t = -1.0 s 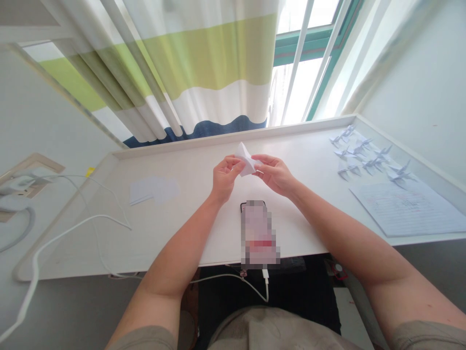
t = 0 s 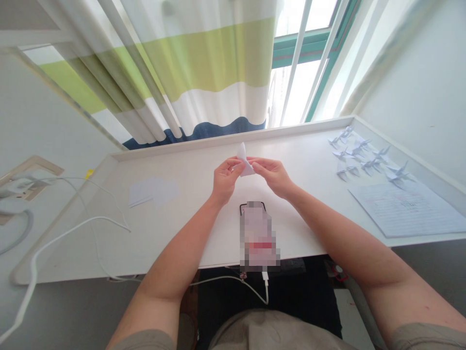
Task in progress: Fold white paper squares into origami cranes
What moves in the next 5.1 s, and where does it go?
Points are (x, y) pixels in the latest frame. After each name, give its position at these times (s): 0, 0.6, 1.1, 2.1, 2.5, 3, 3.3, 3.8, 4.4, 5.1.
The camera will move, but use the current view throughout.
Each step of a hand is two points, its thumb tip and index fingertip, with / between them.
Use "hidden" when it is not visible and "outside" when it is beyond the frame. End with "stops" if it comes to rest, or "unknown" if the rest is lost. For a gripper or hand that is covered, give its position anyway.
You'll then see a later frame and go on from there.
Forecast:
left hand: (246, 165)/(242, 166) (251, 169)/(245, 167) (247, 166)/(243, 167) (246, 165)/(241, 162) (248, 168)/(244, 159) (247, 166)/(242, 159) (248, 167)/(243, 157) (249, 169)/(244, 159) (250, 171)/(244, 159) (252, 174)/(248, 159)
right hand: (252, 164)/(246, 165) (251, 166)/(252, 166) (256, 161)/(254, 158) (249, 166)/(249, 160) (248, 171)/(246, 162) (246, 171)/(252, 165) (245, 171)/(246, 168) (250, 166)/(250, 170) (248, 169)/(252, 163) (251, 173)/(250, 160)

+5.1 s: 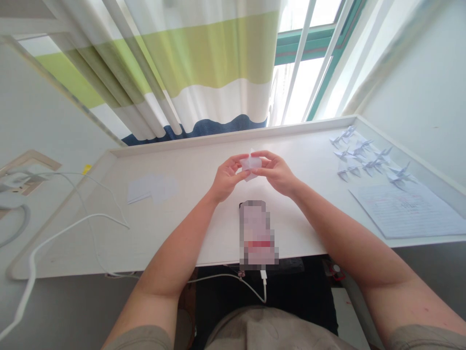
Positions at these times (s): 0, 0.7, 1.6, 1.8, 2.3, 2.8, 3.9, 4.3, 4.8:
left hand: (252, 173)/(249, 157) (254, 174)/(252, 162) (253, 174)/(245, 173) (253, 171)/(248, 170) (247, 166)/(244, 166) (249, 165)/(244, 166) (251, 169)/(246, 161) (250, 169)/(247, 162) (245, 163)/(242, 156)
right hand: (252, 171)/(250, 158) (257, 163)/(252, 157) (255, 163)/(261, 159) (255, 162)/(260, 159) (251, 164)/(253, 164) (246, 169)/(249, 169) (255, 166)/(253, 160) (250, 173)/(250, 162) (249, 170)/(254, 165)

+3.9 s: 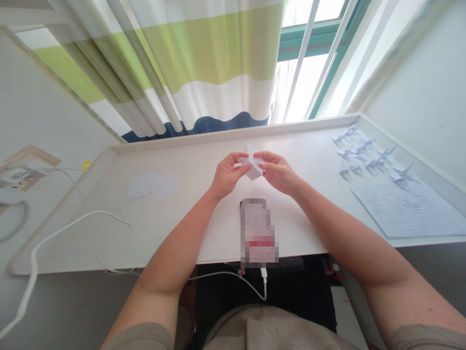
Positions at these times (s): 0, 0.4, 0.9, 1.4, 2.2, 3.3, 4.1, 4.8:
partly folded white origami paper: (252, 163) (251, 162) (247, 160) (243, 161) (249, 167) stops
right hand: (257, 163)/(255, 157) (251, 170)/(251, 160) (251, 167)/(255, 163) (249, 169)/(249, 168) (250, 164)/(253, 156) (251, 168)/(257, 159) (253, 163)/(258, 155) (250, 168)/(261, 154)

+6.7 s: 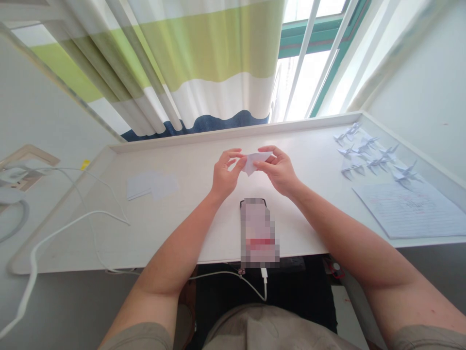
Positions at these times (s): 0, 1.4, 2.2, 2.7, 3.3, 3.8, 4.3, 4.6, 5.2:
left hand: (247, 158)/(243, 159) (247, 158)/(244, 160) (245, 159)/(247, 161) (246, 161)/(245, 158) (255, 164)/(245, 161) (252, 160)/(245, 162) (257, 172)/(254, 162) (251, 162)/(249, 162) (255, 166)/(252, 168)
right hand: (253, 162)/(259, 152) (250, 163)/(256, 161) (251, 160)/(255, 158) (250, 164)/(253, 159) (253, 159)/(257, 159) (257, 154)/(263, 154) (258, 155)/(263, 152) (256, 157)/(258, 154) (254, 157)/(255, 156)

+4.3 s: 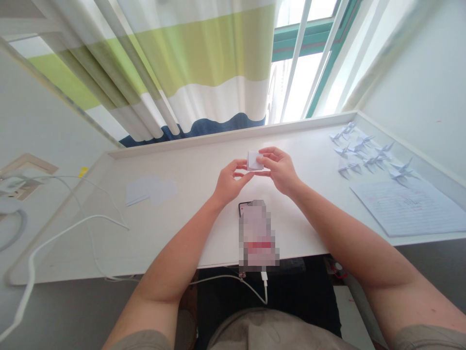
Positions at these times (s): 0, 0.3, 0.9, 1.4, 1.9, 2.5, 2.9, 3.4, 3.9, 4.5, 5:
partly folded white origami paper: (255, 160) (251, 162) (254, 164) (253, 164) (245, 160) (247, 161) (242, 166) stops
left hand: (254, 174)/(251, 165) (248, 165)/(247, 164) (252, 168)/(249, 171) (249, 170)/(246, 169) (245, 160)/(240, 166) (246, 163)/(237, 165) (245, 160)/(245, 163) (246, 160)/(247, 163) (250, 165)/(241, 162) (245, 156)/(243, 156) (244, 156)/(236, 163)
right hand: (255, 157)/(260, 155) (253, 160)/(255, 156) (251, 160)/(251, 159) (251, 159)/(253, 158) (251, 164)/(256, 154) (251, 166)/(251, 165) (250, 168)/(247, 171) (243, 177)/(250, 176) (245, 173)/(248, 171) (245, 177)/(250, 173) (242, 179)/(248, 169)

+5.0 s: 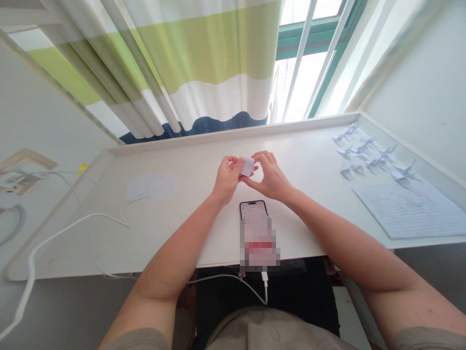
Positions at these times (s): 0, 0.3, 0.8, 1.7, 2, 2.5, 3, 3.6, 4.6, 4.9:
partly folded white origami paper: (246, 166) (245, 163) (246, 164) (251, 167) (252, 171) (253, 169) (256, 170) (259, 170) (251, 162) (256, 166)
left hand: (246, 155)/(238, 162) (244, 157)/(238, 152) (245, 157)/(241, 158) (255, 166)/(251, 165) (258, 170)/(254, 172) (262, 174)/(257, 177) (261, 171)/(258, 182) (262, 173)/(258, 185) (252, 162)/(250, 175) (258, 166)/(255, 179)
right hand: (243, 178)/(249, 168) (251, 169)/(252, 168) (252, 167)/(251, 169) (254, 160)/(256, 160) (249, 166)/(251, 169) (249, 167)/(253, 170) (252, 165)/(256, 171) (253, 162)/(255, 174) (263, 151)/(259, 171) (260, 153)/(262, 173)

